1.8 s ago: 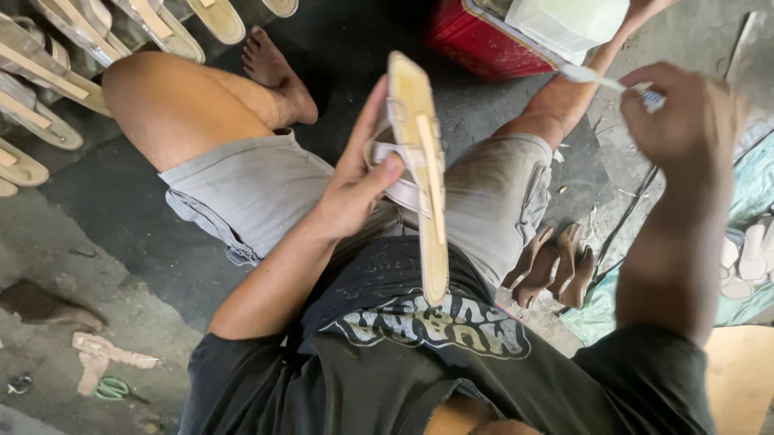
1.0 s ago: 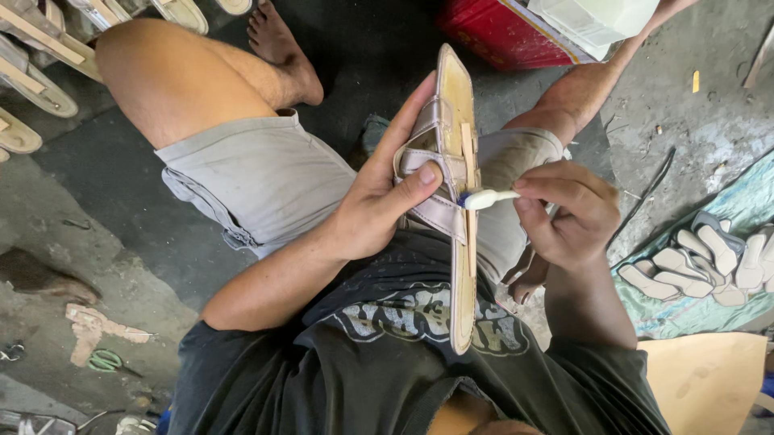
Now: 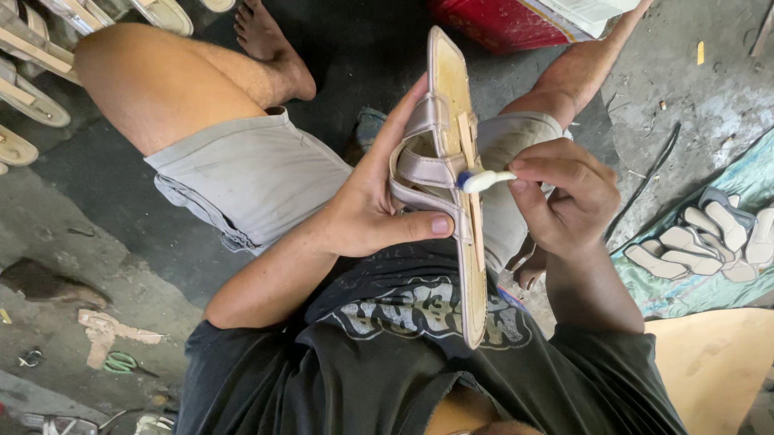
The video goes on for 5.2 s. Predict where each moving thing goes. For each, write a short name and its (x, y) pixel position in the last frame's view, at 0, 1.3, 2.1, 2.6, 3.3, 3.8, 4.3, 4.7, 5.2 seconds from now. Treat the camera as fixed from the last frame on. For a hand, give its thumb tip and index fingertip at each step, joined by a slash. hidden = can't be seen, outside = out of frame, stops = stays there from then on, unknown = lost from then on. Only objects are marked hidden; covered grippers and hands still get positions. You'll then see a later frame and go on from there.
strappy sandal with tan sole: (452, 184) (423, 143) (448, 113) (481, 114) (420, 119) (437, 121) (435, 122) (428, 118) (450, 127)
white and blue glue toothbrush: (510, 176) (523, 224) (562, 249) (625, 96) (671, 16) (488, 192) (474, 195) (475, 205) (517, 127)
left hand: (448, 227)/(420, 88) (429, 181)/(357, 61) (434, 137)/(354, 23) (459, 152)/(447, 91) (438, 155)/(395, 99) (428, 166)/(412, 161) (435, 159)/(423, 148) (428, 149)/(423, 128) (438, 182)/(434, 101)
right hand: (513, 171)/(522, 165) (526, 217)/(535, 207) (520, 192)/(545, 189) (589, 126)/(595, 112) (697, 41)/(692, 32) (502, 194)/(500, 178) (479, 196)/(481, 188) (479, 206)/(483, 199) (521, 145)/(528, 132)

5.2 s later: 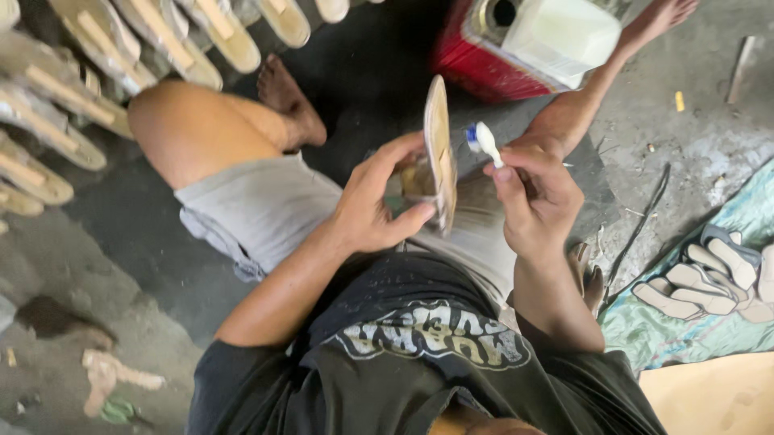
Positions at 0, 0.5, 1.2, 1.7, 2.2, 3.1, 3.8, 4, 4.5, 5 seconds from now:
strappy sandal with tan sole: (437, 160) (446, 183) (432, 172) (420, 163) (423, 159) (405, 143) (443, 140) (443, 143) (440, 141) (411, 183)
white and blue glue toothbrush: (496, 157) (492, 152) (481, 173) (467, 207) (468, 201) hidden (482, 188) (490, 203) (484, 218) (518, 96)
left hand: (430, 207)/(422, 139) (428, 225)/(438, 148) (413, 207)/(420, 131) (404, 192)/(404, 120) (405, 187)/(405, 120) (382, 149)/(384, 111) (433, 181)/(423, 114) (433, 181)/(422, 116) (426, 172)/(416, 108) (450, 198)/(408, 140)
right hand: (501, 172)/(505, 161) (495, 161)/(503, 150) (482, 175)/(491, 168) (471, 197)/(477, 191) (470, 198)/(479, 192) unknown

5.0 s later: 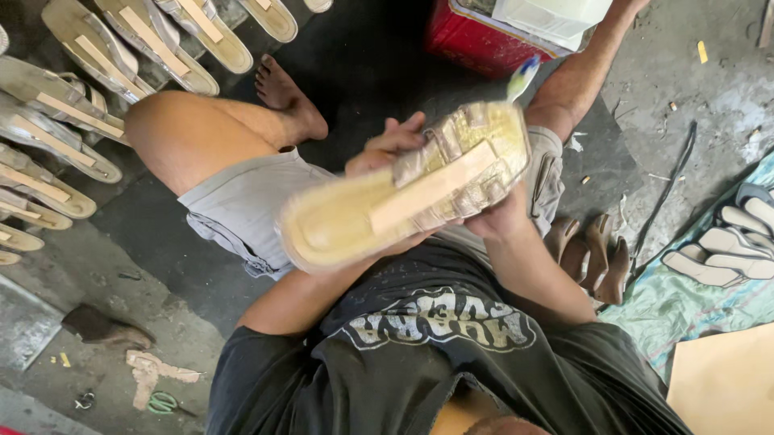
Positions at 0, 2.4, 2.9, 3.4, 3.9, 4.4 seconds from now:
white and blue glue toothbrush: (516, 89) (550, 102) (548, 104) (534, 131) (549, 219) (648, 271)
right hand: (501, 155)/(472, 133) (552, 126)/(555, 114) (551, 124)/(555, 113) (515, 150)/(526, 145) (540, 227)/(543, 236) (633, 270)/(635, 286)

